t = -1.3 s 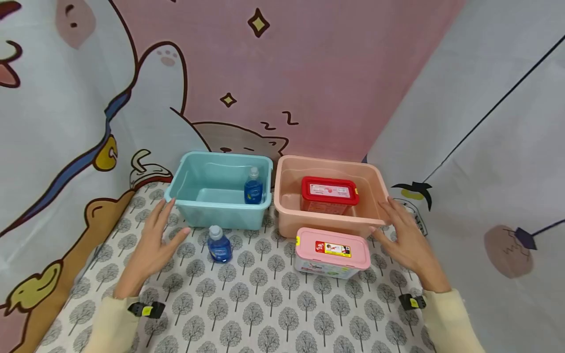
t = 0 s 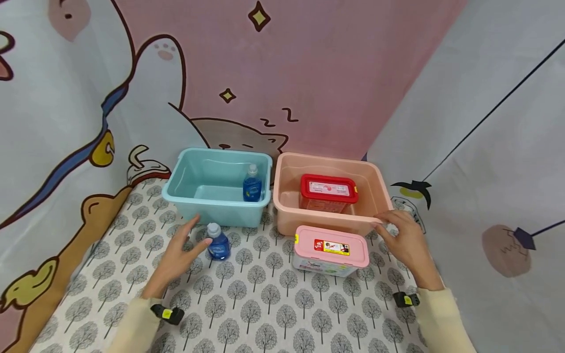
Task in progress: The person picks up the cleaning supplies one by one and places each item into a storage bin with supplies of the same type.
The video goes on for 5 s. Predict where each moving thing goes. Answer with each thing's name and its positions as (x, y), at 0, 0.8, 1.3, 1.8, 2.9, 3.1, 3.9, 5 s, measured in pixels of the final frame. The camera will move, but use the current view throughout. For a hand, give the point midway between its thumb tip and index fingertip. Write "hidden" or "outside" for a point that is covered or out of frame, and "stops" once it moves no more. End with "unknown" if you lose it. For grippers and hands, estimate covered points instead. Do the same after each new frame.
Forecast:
small blue detergent bottle: (218, 243) (218, 243) (218, 243) (219, 244) (219, 245) (219, 245) (220, 239) (223, 229)
left hand: (208, 228) (220, 233) (223, 236) (222, 236) (224, 235) (224, 235) (224, 228) (227, 217)

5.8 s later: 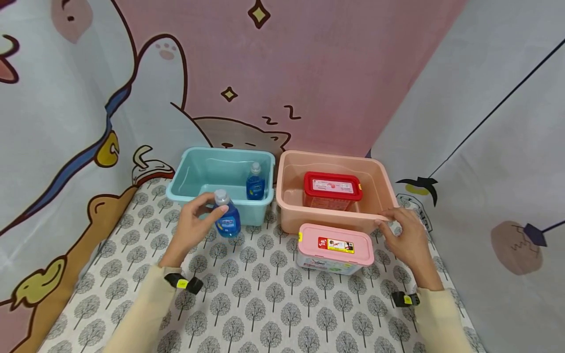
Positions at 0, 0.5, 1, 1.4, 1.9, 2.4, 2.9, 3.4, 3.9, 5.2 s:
small blue detergent bottle: (227, 216) (226, 208) (227, 199) (227, 192) (228, 184) (230, 179) (233, 175) (236, 173) (241, 173) (251, 193)
left hand: (231, 204) (231, 195) (231, 184) (232, 176) (233, 167) (236, 161) (240, 158) (243, 156) (249, 157) (254, 151)

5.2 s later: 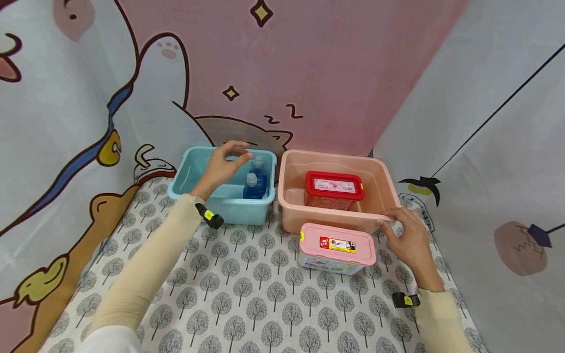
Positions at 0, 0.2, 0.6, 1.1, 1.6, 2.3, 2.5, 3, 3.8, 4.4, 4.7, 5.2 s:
left hand: (256, 151) (256, 152) (254, 152) (253, 163) (247, 176) (236, 188) (233, 191) (223, 199) (222, 203) stops

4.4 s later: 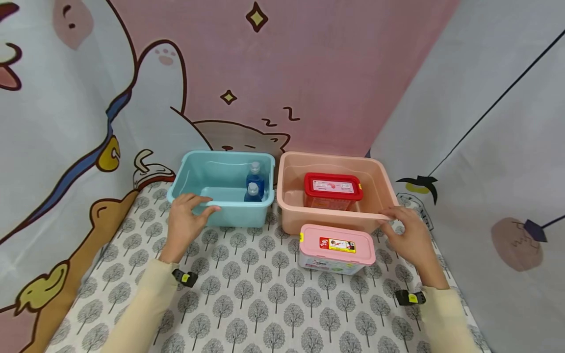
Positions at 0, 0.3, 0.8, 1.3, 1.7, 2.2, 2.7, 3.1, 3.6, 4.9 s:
right hand: (388, 219) (388, 219) (386, 221) (383, 225) (377, 234) (363, 242) (354, 244) (348, 245) (343, 246) (343, 247)

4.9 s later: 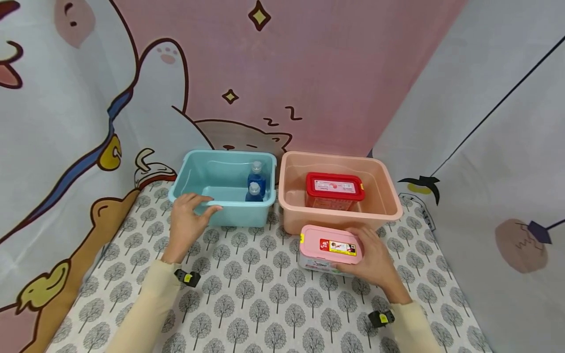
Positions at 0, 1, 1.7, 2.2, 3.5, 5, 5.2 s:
laundry pod box with pink lid: (335, 251) (331, 252) (332, 246) (335, 240) (346, 214) (355, 184) (353, 184)
right hand: (345, 248) (342, 249) (344, 245) (348, 238) (363, 213) (369, 178) (366, 177)

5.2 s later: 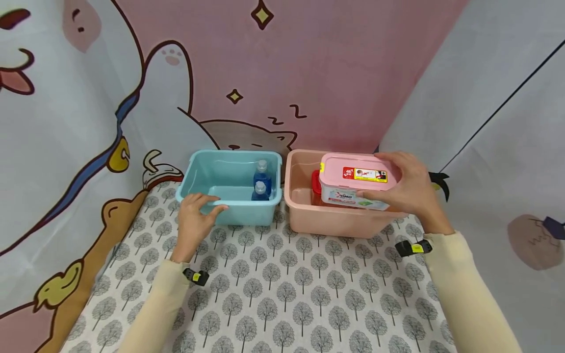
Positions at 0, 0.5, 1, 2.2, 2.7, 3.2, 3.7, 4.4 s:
laundry pod box with pink lid: (359, 181) (354, 182) (351, 186) (347, 204) stops
right hand: (373, 174) (368, 173) (363, 174) (369, 154) (372, 160) (374, 166) (373, 178) (373, 195)

